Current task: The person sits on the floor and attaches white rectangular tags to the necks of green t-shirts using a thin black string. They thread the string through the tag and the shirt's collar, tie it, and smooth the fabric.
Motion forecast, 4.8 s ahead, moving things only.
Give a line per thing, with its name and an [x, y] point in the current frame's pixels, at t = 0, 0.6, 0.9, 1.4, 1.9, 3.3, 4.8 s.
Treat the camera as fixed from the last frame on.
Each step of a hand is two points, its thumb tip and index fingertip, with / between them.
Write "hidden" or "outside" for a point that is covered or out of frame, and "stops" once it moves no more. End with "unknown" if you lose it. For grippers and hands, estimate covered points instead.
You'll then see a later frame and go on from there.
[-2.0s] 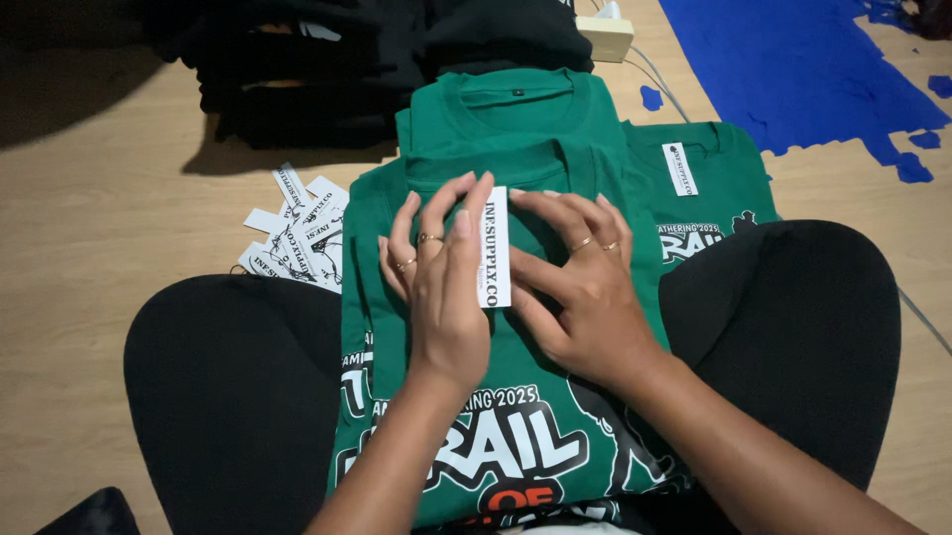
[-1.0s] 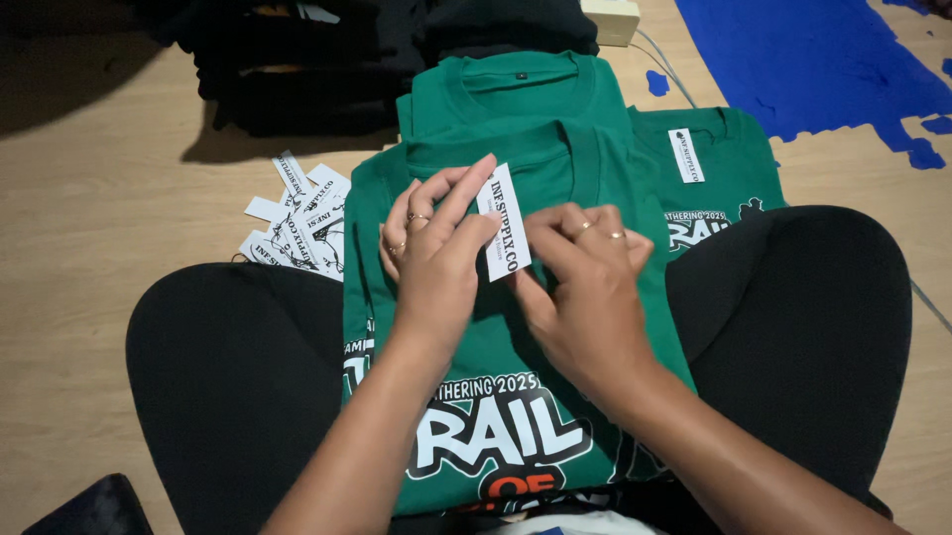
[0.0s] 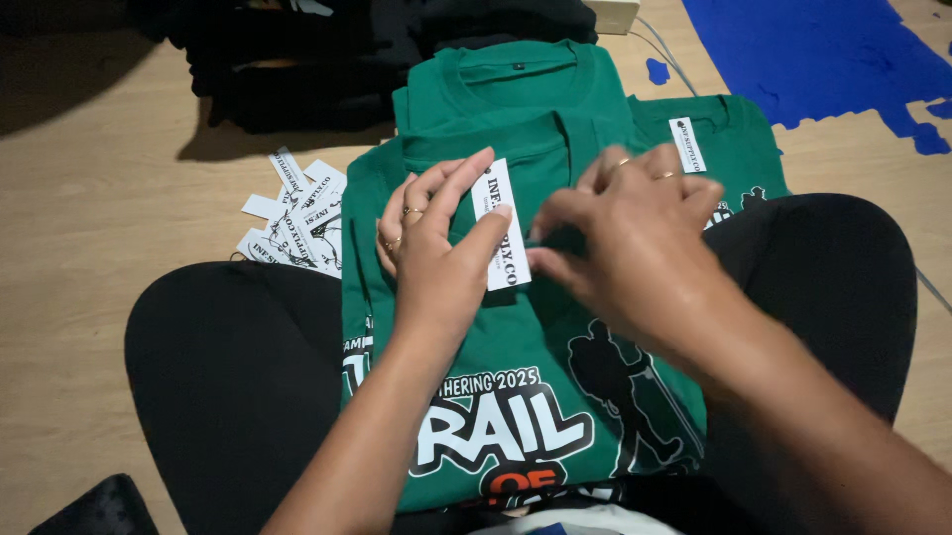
green printed t-shirt: [513, 334] [513, 334] [513, 334] [513, 334] [519, 312] [519, 328] [514, 280]
left hand: [501, 213]/[492, 161] [435, 193]/[408, 149] [443, 223]/[425, 161] [362, 202]/[348, 194] [355, 160]/[344, 155] [427, 169]/[409, 114] [368, 118]/[362, 123]
right hand: [531, 265]/[542, 239] [578, 185]/[582, 138] [574, 198]/[566, 142] [616, 182]/[614, 139] [587, 137]/[615, 139] [558, 134]/[545, 103] [600, 100]/[604, 88]

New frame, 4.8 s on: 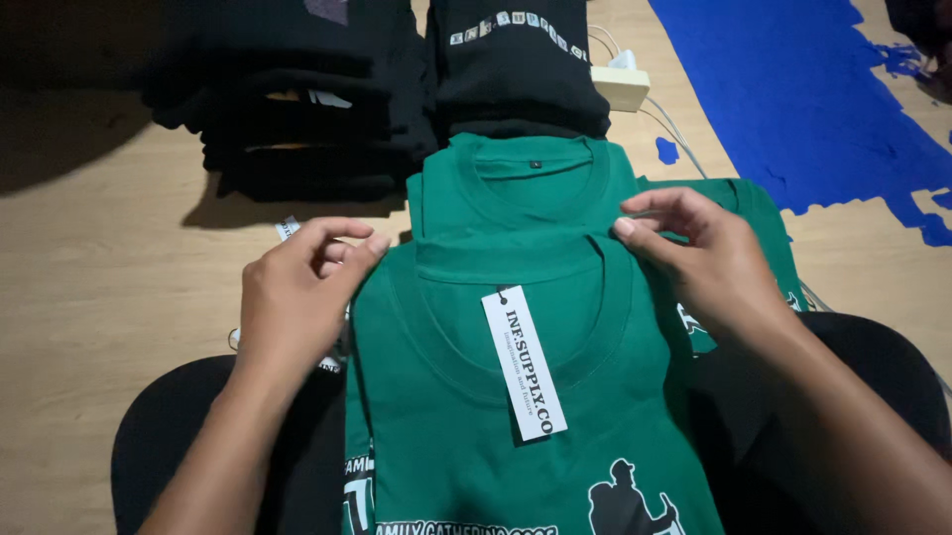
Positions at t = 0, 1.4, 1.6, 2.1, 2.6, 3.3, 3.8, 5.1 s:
green printed t-shirt: [528, 416] [535, 439] [535, 439] [533, 426] [534, 427] [531, 421] [533, 426] [528, 434]
left hand: [382, 241]/[375, 241] [462, 335]/[433, 252] [450, 326]/[417, 253] [440, 262]/[417, 241] [515, 239]/[491, 237] [486, 221]/[466, 247] [427, 227]/[410, 248] [433, 343]/[394, 279]
right hand: [620, 228]/[623, 213] [596, 309]/[578, 238] [631, 298]/[652, 213] [612, 263]/[607, 232] [533, 253]/[548, 227] [548, 219]/[555, 234] [612, 217]/[614, 241] [628, 307]/[622, 245]

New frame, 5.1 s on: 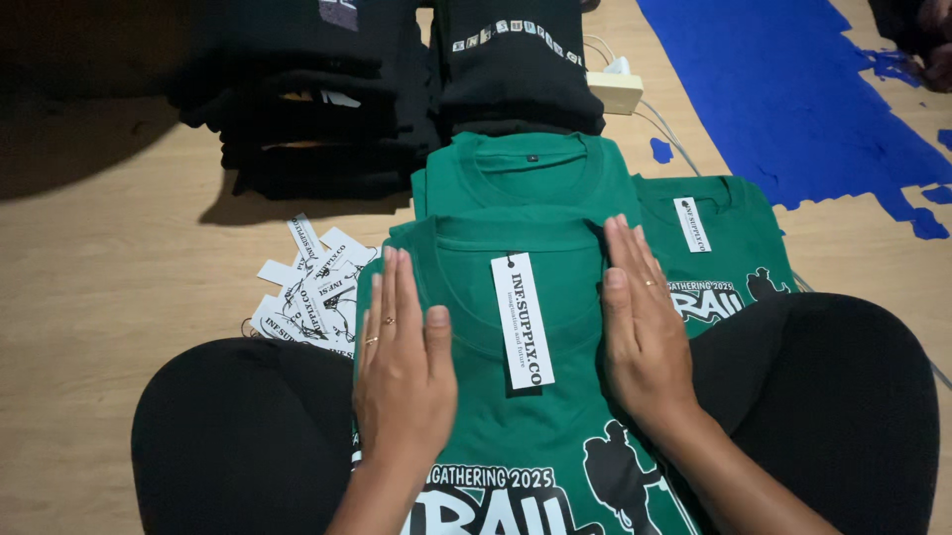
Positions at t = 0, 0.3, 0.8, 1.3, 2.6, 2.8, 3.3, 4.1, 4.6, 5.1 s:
green printed t-shirt: [524, 401] [524, 401] [528, 388] [525, 359] [645, 198] [641, 202] [668, 221] stops
left hand: [435, 310]/[400, 255] [391, 278]/[383, 265] [385, 248]/[369, 248] [391, 260]/[380, 233] [556, 199]/[532, 124] [560, 221]/[522, 156] [599, 255]/[568, 185] [548, 248]/[533, 224] [521, 277]/[512, 232] [519, 267]/[511, 229]
right hand: [615, 275]/[610, 222] [644, 250]/[634, 223] [623, 227]/[640, 213] [629, 243]/[647, 206] [717, 144]/[683, 110] [715, 146]/[680, 111] [643, 249]/[639, 174] [582, 220]/[571, 202] [539, 267]/[520, 227] [539, 262]/[530, 242]

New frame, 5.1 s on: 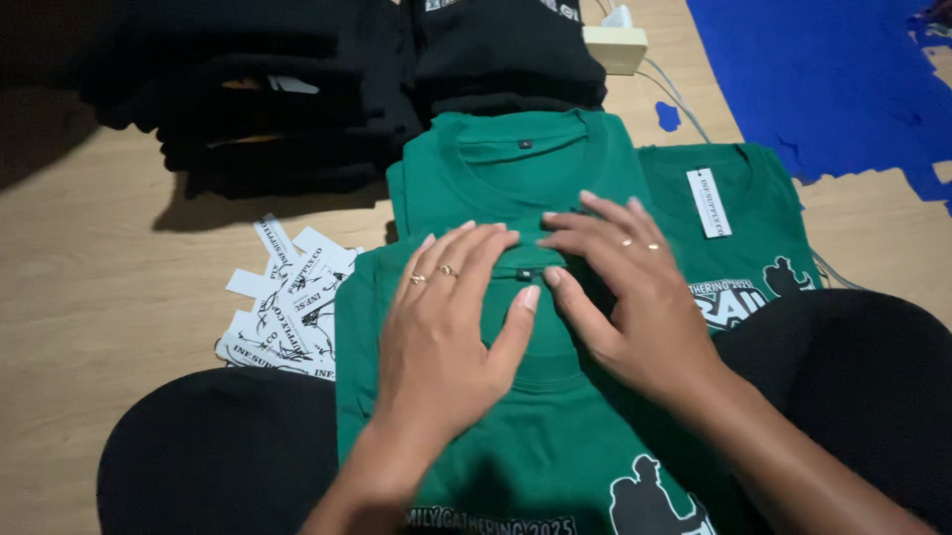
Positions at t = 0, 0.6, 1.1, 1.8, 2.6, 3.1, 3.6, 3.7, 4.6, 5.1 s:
white rectangular hang tag: hidden hidden hidden hidden hidden hidden hidden hidden [350, 251] [386, 293]
left hand: [529, 291]/[516, 239] [526, 269]/[534, 248] [532, 256]/[531, 255] [500, 273]/[517, 250] [336, 299]/[337, 282] [341, 309]/[350, 310] [335, 301]/[346, 298] [332, 298]/[350, 289] [366, 255]/[354, 243] [555, 261]/[534, 233]
right hand: [552, 278]/[541, 251] [548, 261]/[546, 258] [552, 268]/[549, 260] [543, 272]/[541, 260] [539, 255]/[546, 260] [543, 257]/[549, 258] [546, 259]/[550, 262] [546, 258]/[549, 261] [543, 260]/[546, 260] [550, 283]/[544, 264]

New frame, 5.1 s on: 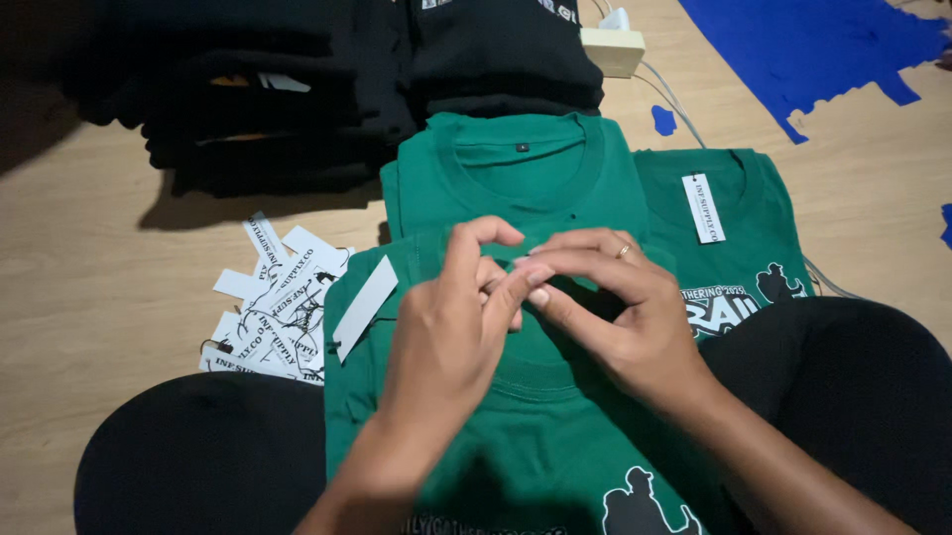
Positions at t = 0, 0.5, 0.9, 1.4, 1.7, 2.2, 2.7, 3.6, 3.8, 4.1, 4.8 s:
white rectangular hang tag: [364, 306] [363, 306] [365, 298] [352, 305] [325, 314] stops
left hand: [538, 272]/[516, 244] [535, 263]/[521, 238] [525, 283]/[524, 282] [504, 266]/[504, 265] [497, 273]/[495, 271] [496, 275]/[493, 274] [502, 277]/[499, 274] [509, 278]/[509, 276] [511, 281]/[511, 283] [498, 276]/[492, 276] [509, 280]/[513, 279]

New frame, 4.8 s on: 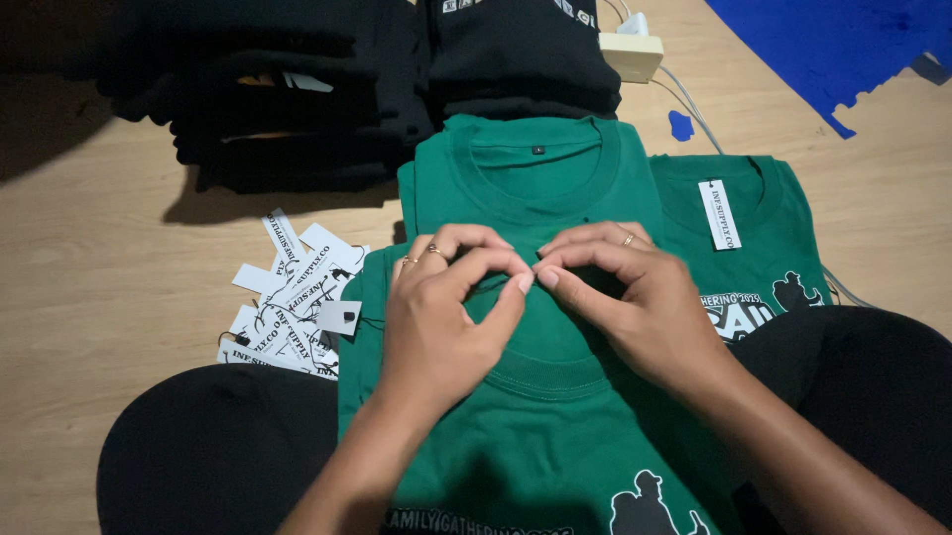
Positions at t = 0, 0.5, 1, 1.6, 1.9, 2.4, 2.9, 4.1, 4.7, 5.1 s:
right hand: [544, 279]/[542, 277] [553, 275]/[562, 268] [546, 284]/[547, 283] [549, 273]/[550, 276] [548, 275]/[549, 277] [546, 275]/[547, 276] [547, 287]/[545, 275] [555, 269]/[553, 268] stops

